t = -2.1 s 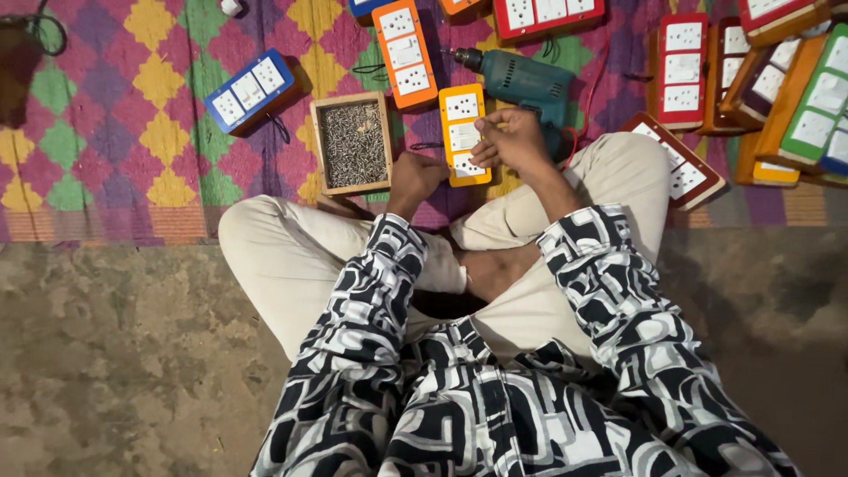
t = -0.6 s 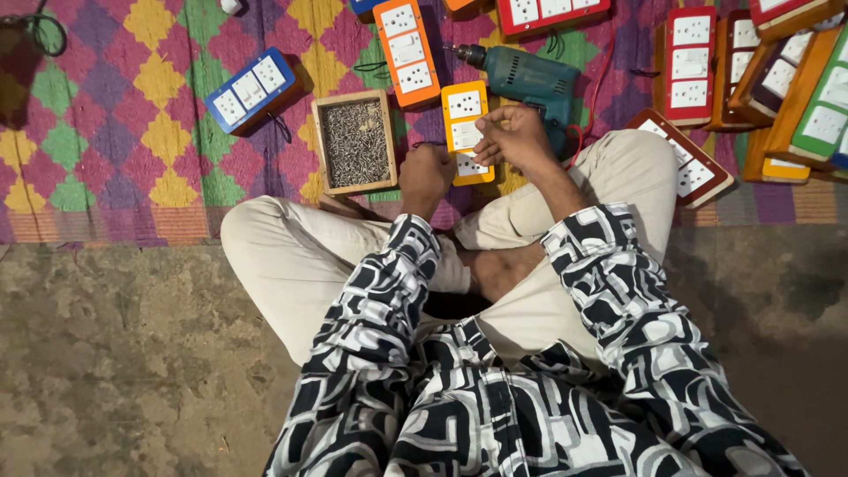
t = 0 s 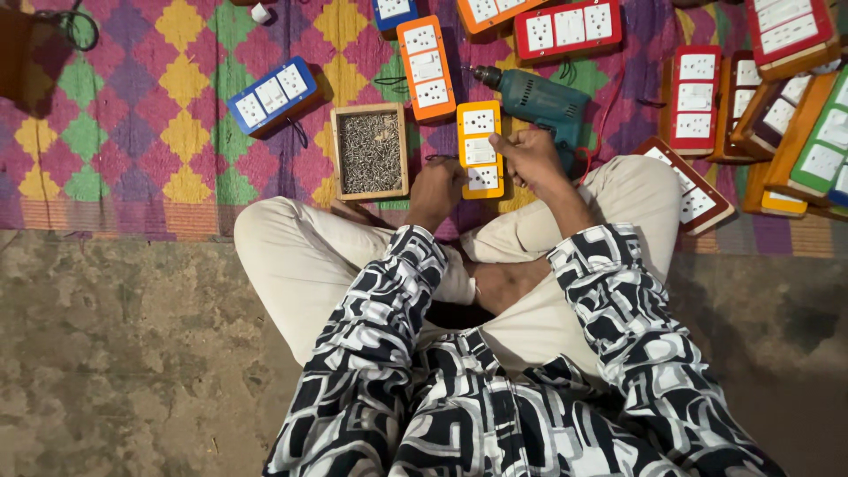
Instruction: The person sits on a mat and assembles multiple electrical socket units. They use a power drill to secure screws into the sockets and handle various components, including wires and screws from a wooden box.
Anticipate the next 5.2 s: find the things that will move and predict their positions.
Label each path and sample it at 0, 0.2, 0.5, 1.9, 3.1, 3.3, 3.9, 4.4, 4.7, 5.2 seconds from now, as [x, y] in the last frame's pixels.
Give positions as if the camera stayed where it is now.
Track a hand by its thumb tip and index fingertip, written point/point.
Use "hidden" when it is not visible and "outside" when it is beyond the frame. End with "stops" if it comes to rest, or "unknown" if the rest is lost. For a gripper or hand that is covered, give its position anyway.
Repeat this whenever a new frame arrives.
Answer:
left hand: [464, 179]/[462, 176] [460, 182]/[465, 177] [463, 184]/[465, 182] [461, 173]/[457, 157] [437, 124]/[436, 135] [451, 124]/[448, 133] [455, 126]/[454, 126] [455, 131]/[455, 131] [455, 126]/[448, 128] [453, 128]/[450, 126]
right hand: [492, 136]/[504, 154] [496, 134]/[510, 158] [497, 146]/[498, 154] [476, 147]/[481, 155] [489, 154]/[503, 174] [482, 159]/[501, 180] [480, 159]/[500, 172] [480, 161]/[498, 174] stops

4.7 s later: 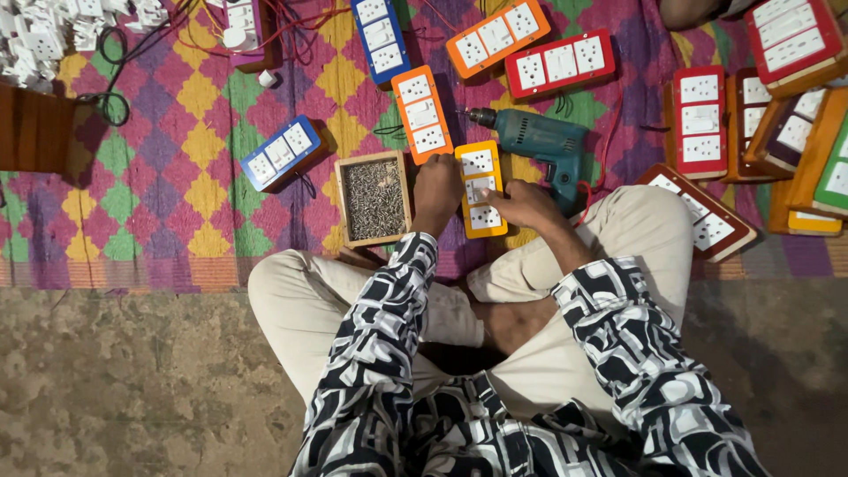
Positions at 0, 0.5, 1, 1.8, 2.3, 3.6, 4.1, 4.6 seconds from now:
yellow socket box: [480, 189] [480, 190] [480, 189] [481, 188] [432, 187] [350, 81] stops
maroon socket box: [698, 216] [698, 216] [698, 216] [698, 216] [698, 216] [711, 206] [773, 199] [449, 213]
left hand: [459, 164]/[453, 166] [457, 166]/[454, 164] [461, 178]/[462, 164] [514, 207]/[459, 167] [451, 215]/[413, 173] [411, 236]/[398, 203] [402, 211]/[387, 197] [436, 211]/[416, 184]
right hand: [485, 195]/[505, 204] [484, 200]/[504, 205] [483, 201]/[502, 204] [519, 163]/[522, 172] [520, 182]/[524, 189] [738, 233]/[758, 177] [774, 208]/[826, 172] [468, 234]/[503, 198]

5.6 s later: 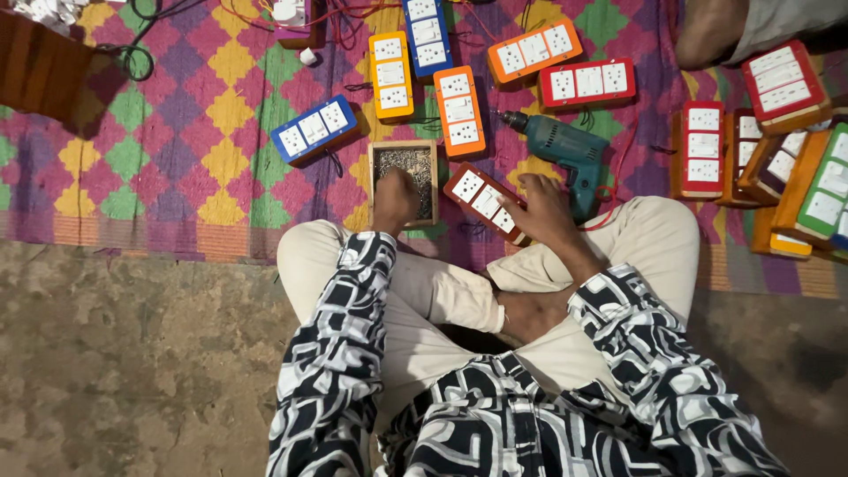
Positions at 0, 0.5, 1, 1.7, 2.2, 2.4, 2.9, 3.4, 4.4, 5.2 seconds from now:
maroon socket box: [486, 203] [489, 202] [489, 202] [489, 202] [489, 202] [489, 202] [489, 202] [491, 204] [506, 213] [505, 212]
left hand: [413, 187]/[410, 181] [425, 185]/[427, 172] [409, 185]/[407, 189] [472, 159]/[480, 168] [481, 187]/[500, 184] [488, 189]/[503, 189] [469, 175]/[486, 188] [459, 182]/[455, 178] [477, 199]/[470, 184] [479, 196]/[473, 188]
right hand: [500, 198]/[518, 177] [524, 179]/[495, 200] [527, 174]/[500, 196] [534, 167]/[507, 185] [498, 217]/[494, 203] [499, 218]/[495, 206] [499, 208]/[504, 199] [530, 204]/[528, 201] [536, 215]/[536, 214] [530, 214]/[538, 213]

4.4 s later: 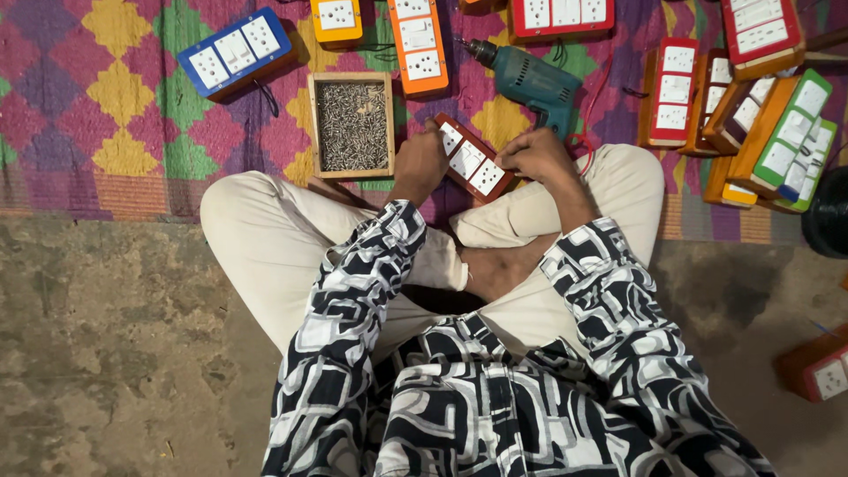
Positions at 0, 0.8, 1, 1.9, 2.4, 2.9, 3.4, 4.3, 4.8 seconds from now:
maroon socket box: [468, 159] [467, 158] [465, 156] [451, 152] [451, 152] [451, 152] [464, 153] stops
left hand: [435, 141]/[428, 124] [438, 139]/[431, 129] [441, 138]/[438, 127] [421, 94]/[444, 107] [422, 85]/[463, 107] [436, 87]/[478, 123] [430, 125]/[418, 117] [438, 133]/[427, 117] [436, 130]/[426, 120]
right hand: [499, 161]/[499, 159] [492, 159]/[500, 157] [493, 159]/[497, 155] [457, 150]/[444, 130] [459, 164]/[451, 143] [465, 162]/[470, 153] [472, 172]/[472, 175] [476, 180]/[471, 171] [476, 186]/[478, 182]

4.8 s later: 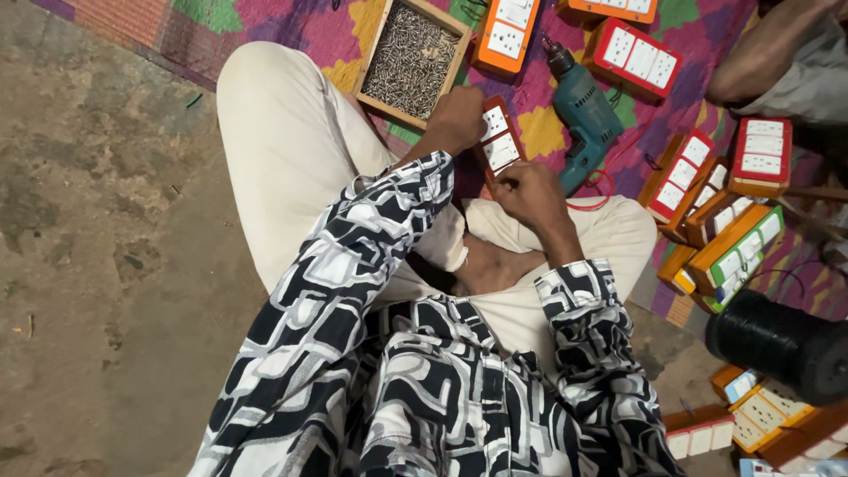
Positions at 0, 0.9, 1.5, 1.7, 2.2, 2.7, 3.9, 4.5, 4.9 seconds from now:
left hand: [489, 114]/[483, 101] [472, 124]/[476, 114] [474, 114]/[474, 115] [474, 113]/[473, 114] [476, 116]/[475, 114] [479, 115]/[481, 116] [465, 122]/[461, 120] [464, 118]/[461, 110] [465, 114]/[463, 105]
right hand: [497, 185]/[499, 181] [491, 191]/[519, 165] [488, 188]/[514, 157] [489, 191]/[513, 162] [491, 187]/[515, 161] [489, 180]/[529, 137] [489, 187]/[498, 172] [494, 185]/[491, 165] [490, 178]/[497, 174]

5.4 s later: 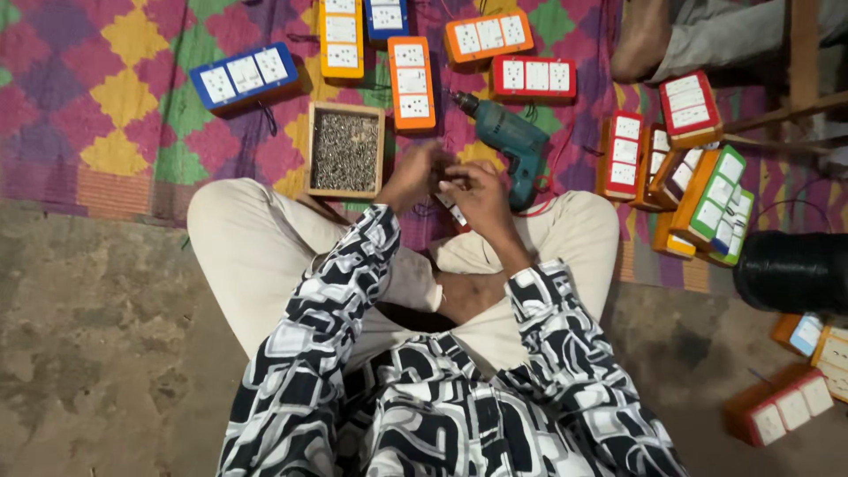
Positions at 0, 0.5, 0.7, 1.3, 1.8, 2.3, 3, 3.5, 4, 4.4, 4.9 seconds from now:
left hand: [443, 138]/[460, 154] [459, 144]/[476, 149] [457, 143]/[473, 157] [414, 130]/[415, 141] [418, 179]/[419, 162] [421, 166]/[419, 163] [421, 163]/[420, 166] [418, 170]/[419, 169] [417, 177]/[418, 170] [414, 179]/[417, 166] [424, 193]/[415, 187]
right hand: [443, 180]/[444, 164] [458, 174]/[456, 163] [459, 179]/[455, 168] [446, 152]/[452, 150] [414, 170]/[414, 166] [421, 179]/[421, 174] [420, 184]/[419, 176] [424, 193]/[423, 184] [427, 203]/[426, 194] [428, 203]/[424, 193] [428, 182]/[429, 143]

